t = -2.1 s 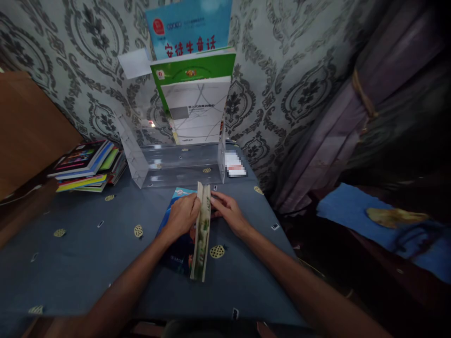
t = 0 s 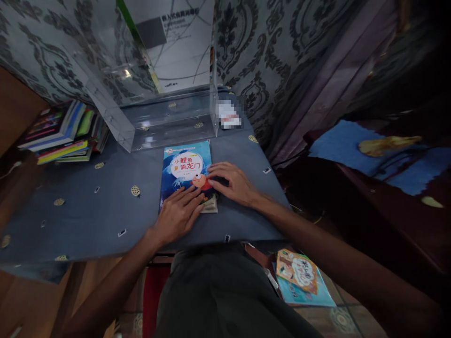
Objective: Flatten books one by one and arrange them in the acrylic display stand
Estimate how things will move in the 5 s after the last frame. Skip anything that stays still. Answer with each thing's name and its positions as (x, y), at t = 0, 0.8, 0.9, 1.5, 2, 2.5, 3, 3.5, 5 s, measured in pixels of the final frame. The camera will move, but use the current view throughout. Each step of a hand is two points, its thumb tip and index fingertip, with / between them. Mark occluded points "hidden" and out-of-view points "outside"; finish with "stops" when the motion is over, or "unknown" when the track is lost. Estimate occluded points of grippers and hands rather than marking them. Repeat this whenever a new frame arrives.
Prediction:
left hand: (201, 205)/(206, 196) (192, 195)/(199, 185) (186, 185)/(191, 173) (176, 162)/(176, 154) (195, 182)/(194, 176) (205, 204)/(208, 191) (199, 197)/(201, 193) (198, 194)/(197, 201) (207, 215)/(203, 192)
right hand: (209, 182)/(204, 179) (209, 214)/(202, 179) (209, 216)/(202, 179) (197, 162)/(199, 147) (195, 163)/(197, 148) (200, 155)/(196, 146) (202, 152)/(196, 147) (219, 181)/(203, 163) (216, 192)/(207, 168)

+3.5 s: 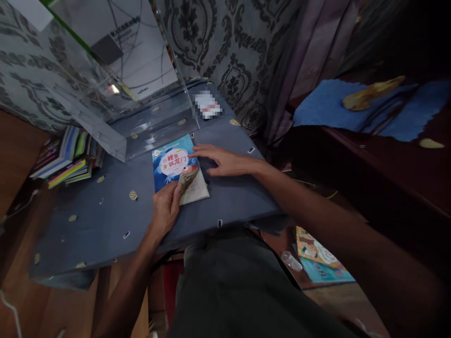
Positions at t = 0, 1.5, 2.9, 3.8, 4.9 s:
blue picture book with orange carp cover: (178, 170) (175, 172) (169, 175) stops
left hand: (181, 186)/(185, 193) (197, 205)/(190, 184) (169, 182)/(176, 183) (174, 188)/(178, 187) (175, 188)/(179, 185)
right hand: (206, 171)/(186, 157) (202, 181)/(189, 161) (171, 176)/(174, 180) (180, 182)/(175, 181) (189, 187)/(181, 189)

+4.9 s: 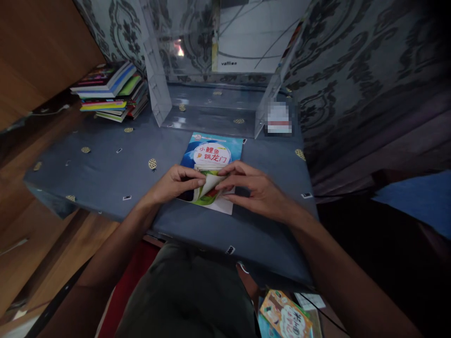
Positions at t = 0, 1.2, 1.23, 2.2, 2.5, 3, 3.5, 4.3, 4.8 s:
left hand: (209, 184)/(210, 182) (221, 211)/(225, 195) (221, 210)/(225, 196) (210, 182)/(209, 188) (211, 181)/(205, 188) (206, 179)/(203, 190) (209, 180)/(207, 188) stops
right hand: (223, 193)/(215, 190) (232, 212)/(222, 209) (232, 211)/(222, 208) (232, 206)/(218, 198) (228, 194)/(219, 182) (228, 213)/(214, 211) (223, 191)/(216, 178) (225, 196)/(216, 187) (220, 201)/(217, 205)

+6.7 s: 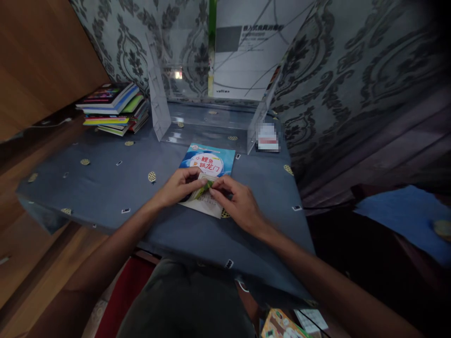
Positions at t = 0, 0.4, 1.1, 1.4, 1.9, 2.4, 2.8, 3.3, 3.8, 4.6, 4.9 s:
right hand: (211, 190)/(211, 192) (210, 193)/(213, 194) (221, 204)/(216, 210) (217, 215)/(215, 219) (221, 200)/(217, 187) (222, 201)/(214, 190) (217, 209)/(213, 213) (218, 206)/(214, 198) (220, 204)/(212, 190) (215, 212)/(215, 218) (216, 210)/(220, 219)

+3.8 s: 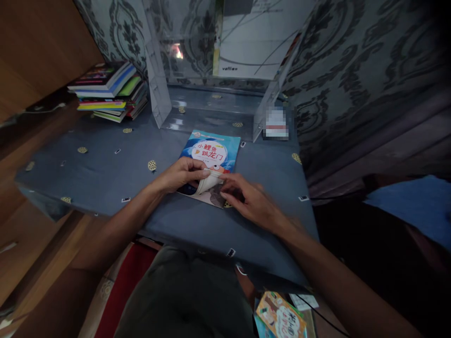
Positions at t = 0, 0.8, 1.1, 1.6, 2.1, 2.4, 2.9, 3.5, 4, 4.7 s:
right hand: (223, 194)/(215, 180) (218, 202)/(217, 208) (219, 200)/(222, 209) (225, 192)/(213, 177) (224, 192)/(212, 186) (222, 199)/(217, 203) (219, 206)/(219, 212) (225, 192)/(215, 178) (222, 196)/(218, 202) (225, 198)/(222, 204)

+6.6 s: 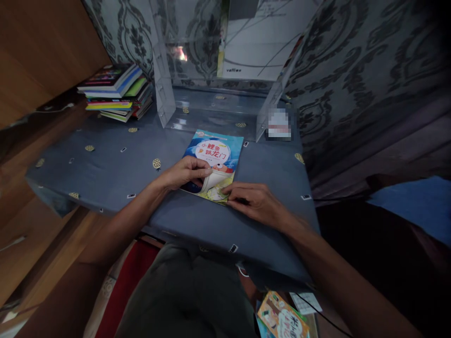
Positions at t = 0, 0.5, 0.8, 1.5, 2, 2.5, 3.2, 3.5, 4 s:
left hand: (218, 174)/(208, 179) (217, 175)/(210, 179) (216, 174)/(210, 180) (215, 174)/(211, 179) (217, 175)/(210, 180) (217, 178)/(215, 186) (209, 203)/(222, 201) (192, 161)/(192, 150) (192, 146)/(188, 143)
right hand: (226, 199)/(226, 206) (223, 202)/(225, 207) (227, 197)/(220, 188) (227, 200)/(223, 203) (227, 199)/(216, 186) (229, 200)/(230, 205) (228, 208)/(215, 200) stops

